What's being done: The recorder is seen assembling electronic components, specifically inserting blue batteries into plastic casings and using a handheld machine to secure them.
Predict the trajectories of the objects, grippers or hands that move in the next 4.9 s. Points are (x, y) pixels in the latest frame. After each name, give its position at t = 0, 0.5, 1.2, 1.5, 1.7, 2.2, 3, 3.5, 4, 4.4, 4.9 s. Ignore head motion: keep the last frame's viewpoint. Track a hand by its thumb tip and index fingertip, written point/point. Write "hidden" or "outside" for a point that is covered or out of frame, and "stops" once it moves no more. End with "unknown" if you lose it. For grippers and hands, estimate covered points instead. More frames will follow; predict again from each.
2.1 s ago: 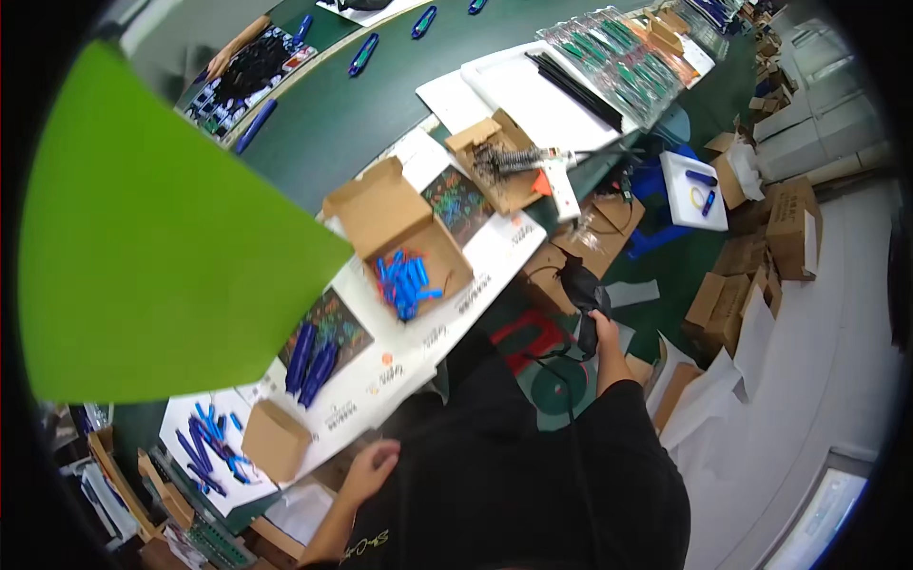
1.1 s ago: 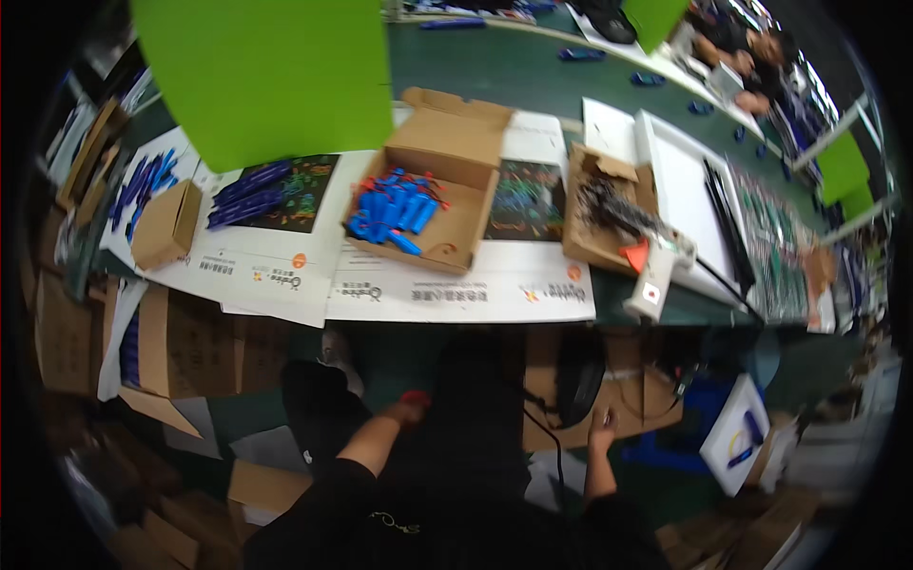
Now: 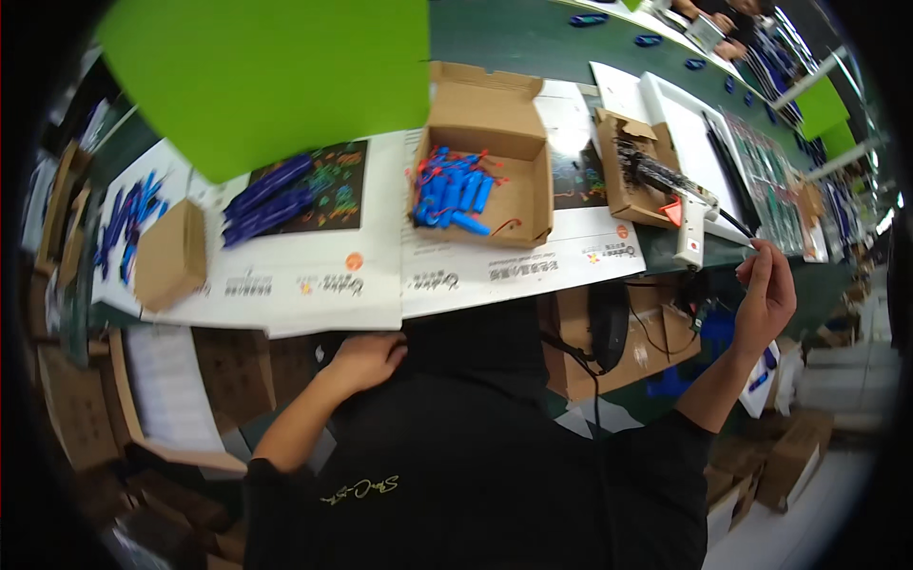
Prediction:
white hot glue gun: (680, 195) (680, 195) (687, 188) (749, 196) (790, 200) (638, 113) (524, 156) (536, 135) (528, 132) (524, 133) (510, 116)
dark blue plastic casing: (268, 217) (272, 221) (352, 245) (290, 257) (339, 220) (395, 209) (400, 209) (410, 213) (410, 215) (403, 210) (397, 206)
left hand: (394, 356)/(393, 339) (247, 213)/(244, 195) (336, 259)/(330, 231) (287, 209)/(308, 208) (307, 169)/(357, 164) (355, 153)/(408, 155) (359, 156)/(409, 161) (370, 158)/(417, 165) (368, 159)/(418, 171) (362, 155)/(407, 165) (362, 152)/(400, 170)
right hand: (760, 248)/(754, 237) (713, 255)/(705, 274) (691, 256)/(684, 224) (733, 255)/(729, 228) (774, 255)/(779, 227) (672, 251)/(633, 178) (542, 272)/(528, 224) (561, 252)/(534, 214) (553, 247)/(542, 200) (551, 253)/(538, 206) (549, 228)/(530, 159)

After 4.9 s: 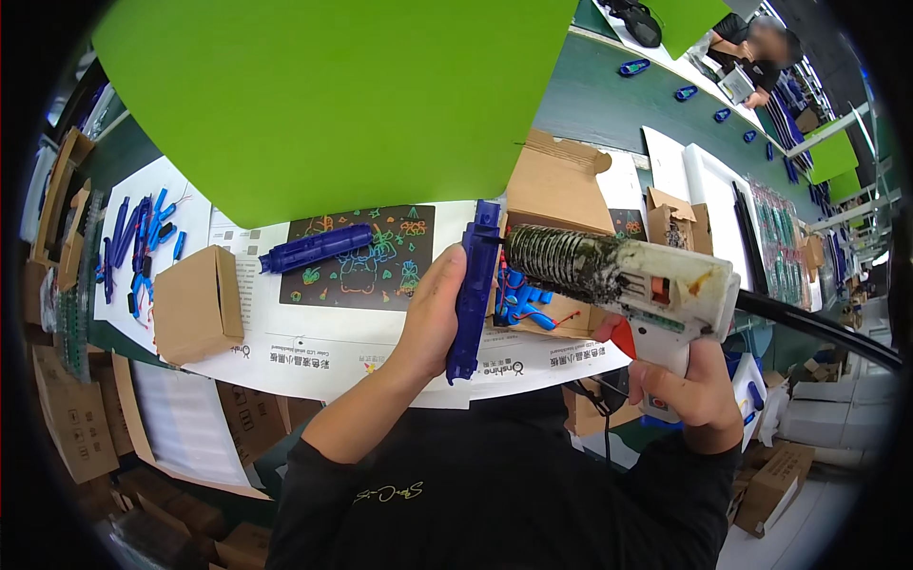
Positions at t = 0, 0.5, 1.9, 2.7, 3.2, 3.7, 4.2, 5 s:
white hot glue gun: (645, 285) (755, 259) (707, 277) stops
dark blue plastic casing: (474, 292) (316, 289) (469, 306) (503, 322) (506, 323) (519, 262) (616, 131) (627, 119)
dark blue plastic casing: (317, 248) (317, 248) (317, 248) (317, 248) (317, 248) (317, 248) (327, 239) (579, 264)
blue battery with red wire: hidden hidden (613, 280) (513, 310) (510, 320) (533, 264) (576, 197) (627, 112)
left hand: (454, 245)/(487, 263) (274, 252)/(321, 220) (444, 258)/(487, 268) (478, 269)/(524, 280) (510, 300)/(527, 278) (538, 277)/(523, 225) (326, 254)/(316, 218) (507, 319)/(459, 219)
right hand: (645, 371)/(632, 298) (756, 299)/(740, 280) (608, 278)/(596, 251) (519, 316)/(520, 284) (519, 327)/(511, 298) (518, 303)/(506, 232) (610, 117)/(619, 106) (605, 310)/(613, 271)

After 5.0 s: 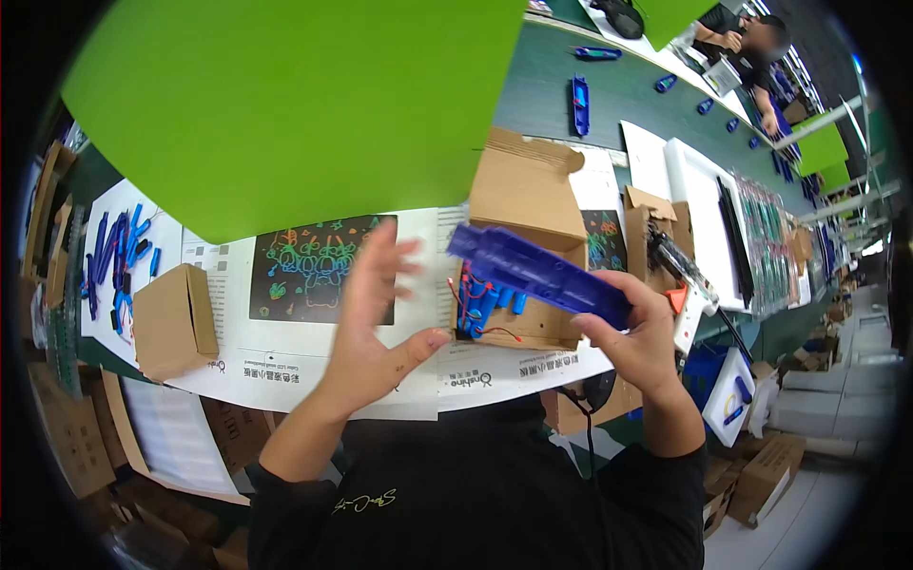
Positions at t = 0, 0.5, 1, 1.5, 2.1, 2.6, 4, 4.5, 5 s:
white hot glue gun: (685, 278) (685, 278) (697, 275) (767, 292) (704, 319) (623, 327) (537, 331) (550, 310) (515, 329)
dark blue plastic casing: (542, 274) (520, 399) (451, 288) (452, 280) (352, 325) (340, 312) (405, 310) stops
left hand: (456, 340)/(409, 234) (514, 391)/(539, 380) (429, 284)/(463, 265) (432, 287)/(463, 258) (329, 346)/(330, 316) (326, 336)/(319, 340) (380, 307)/(407, 288) (386, 309)/(408, 288) (388, 306)/(401, 283)
right hand: (570, 323)/(580, 281) (560, 405)/(554, 369) (691, 301)/(690, 297) (740, 339)/(750, 298) (686, 385)/(690, 325) (617, 393)/(612, 324) (557, 395)/(544, 364) (572, 386)/(555, 338) (560, 373)/(540, 334)

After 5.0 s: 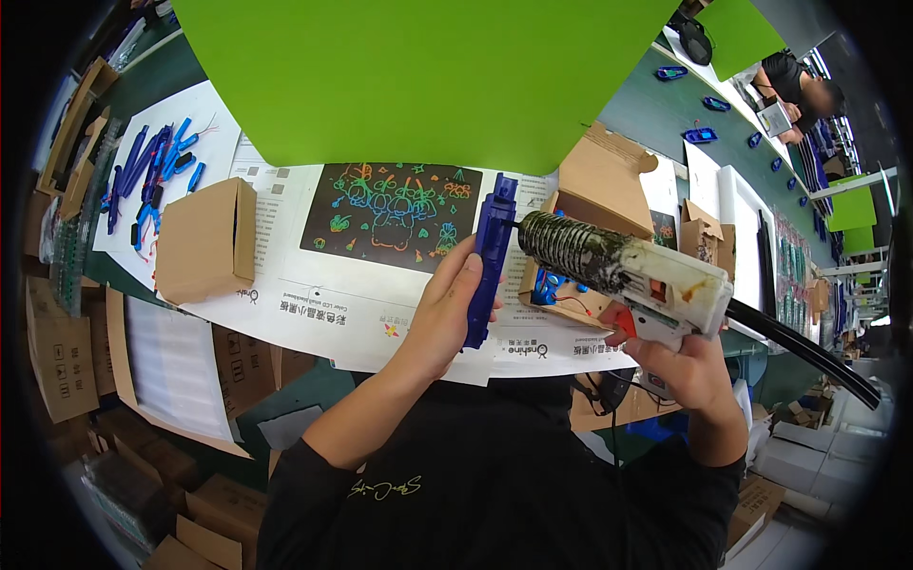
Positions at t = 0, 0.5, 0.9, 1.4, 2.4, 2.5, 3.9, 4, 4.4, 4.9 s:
white hot glue gun: (649, 281) (780, 267) (733, 296) (724, 285) stops
dark blue plastic casing: (488, 261) (366, 237) (375, 241) (401, 251) (499, 272) (500, 272) (520, 275) (537, 269) (701, 119) (644, 120)
blue battery with red wire: (589, 273) (589, 273) (589, 273) (589, 273) (579, 291) (571, 293) (518, 270) (534, 269) (710, 115) (673, 108)
left hand: (474, 256)/(482, 238) (333, 236)/(380, 223) (349, 233)/(392, 229) (381, 242)/(419, 236) (476, 261)/(499, 252) (478, 260)/(501, 252) (525, 285)/(537, 275) (543, 288)/(551, 276) (386, 303)/(385, 253) (204, 316)/(168, 307)
right hand: (640, 346)/(627, 306) (778, 314)/(761, 285) (740, 305)/(725, 312) (675, 297)/(672, 286) (580, 285)/(571, 248) (573, 289)/(565, 250) (592, 257)/(588, 221) (602, 265)/(591, 215) (721, 98)/(708, 97) (675, 88)/(676, 94)

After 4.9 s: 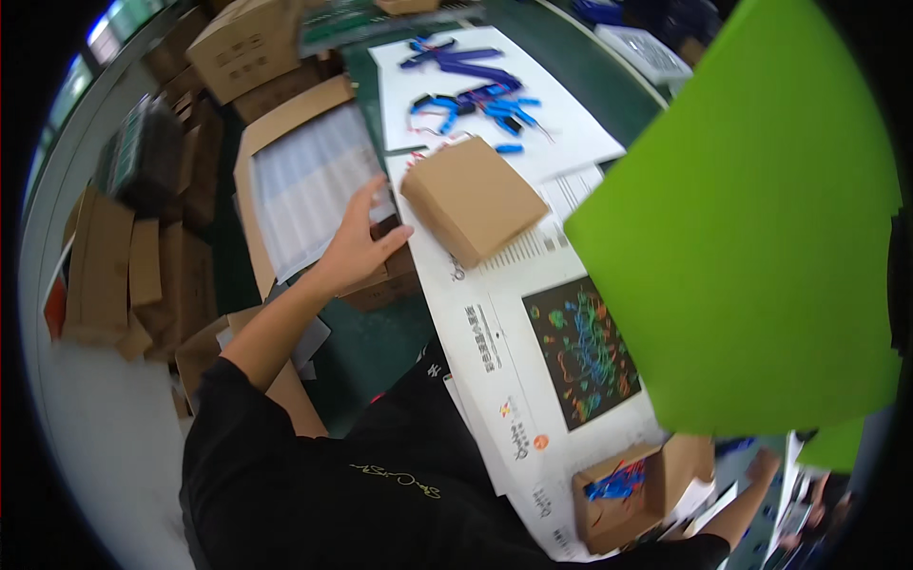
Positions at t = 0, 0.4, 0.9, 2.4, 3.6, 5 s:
blue battery with red wire: (758, 450) (745, 427) hidden hidden hidden hidden
small closed cardboard box: (472, 199) (504, 198) (525, 206) stops
white foam sheet: (314, 185) (314, 185) (320, 190) (205, 390) stops
large cardboard carton: (325, 199) (325, 199) (325, 199) (284, 197) (314, 182) (281, 202)
left hand: (406, 235)/(387, 188) (490, 240)/(469, 169) (319, 245)/(300, 215) (301, 224)/(277, 195) (288, 261)/(265, 249) (283, 261)/(283, 242)
right hand: (772, 432)/(768, 436) (753, 529)/(755, 516) (579, 549)/(561, 528) (357, 306)/(356, 294) (398, 189)/(421, 190) (315, 202)/(318, 193)

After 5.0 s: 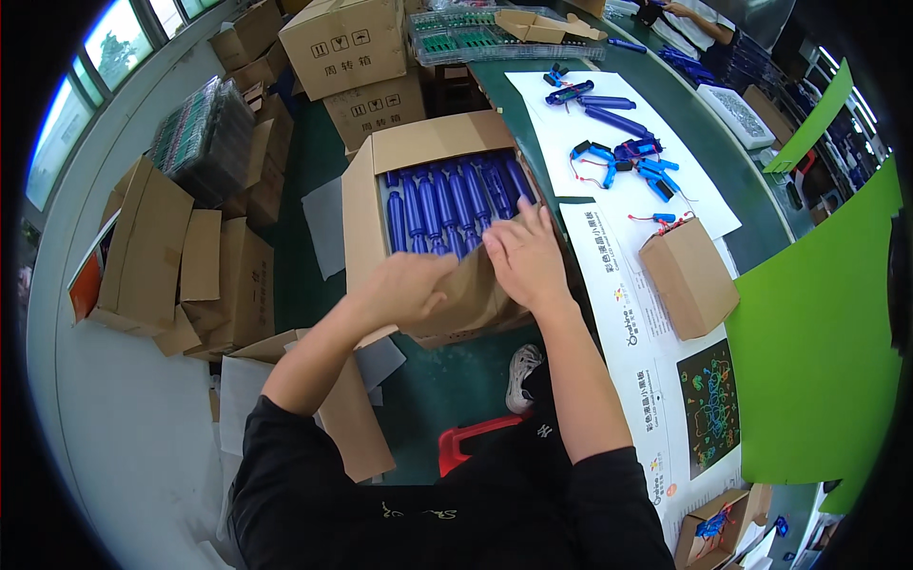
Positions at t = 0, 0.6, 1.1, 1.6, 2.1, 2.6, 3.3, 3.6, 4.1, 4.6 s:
large cardboard carton: (449, 228) (464, 257) (455, 264) stops
bunch of dark blue plastic casings: (464, 242) (464, 242) (485, 258) (484, 259) (493, 263) (501, 260) (493, 264) (494, 264) (511, 263) (547, 265)
left hand: (438, 295)/(442, 274) (453, 407)/(458, 393) (428, 277)/(393, 255) (441, 277)/(400, 264) (436, 266)/(395, 266) (426, 263)/(395, 258) (438, 264)/(419, 262) (457, 261)/(447, 265) (453, 251)/(454, 255) (440, 237)/(451, 225)
right hand: (495, 238)/(497, 228) (507, 389)/(519, 371) (514, 267)/(540, 251) (503, 265)/(542, 244) (515, 243)/(525, 242) (529, 258)/(530, 256) (504, 270)/(498, 264) (479, 270)/(490, 263) (451, 277)/(460, 264) (452, 272)/(484, 237)

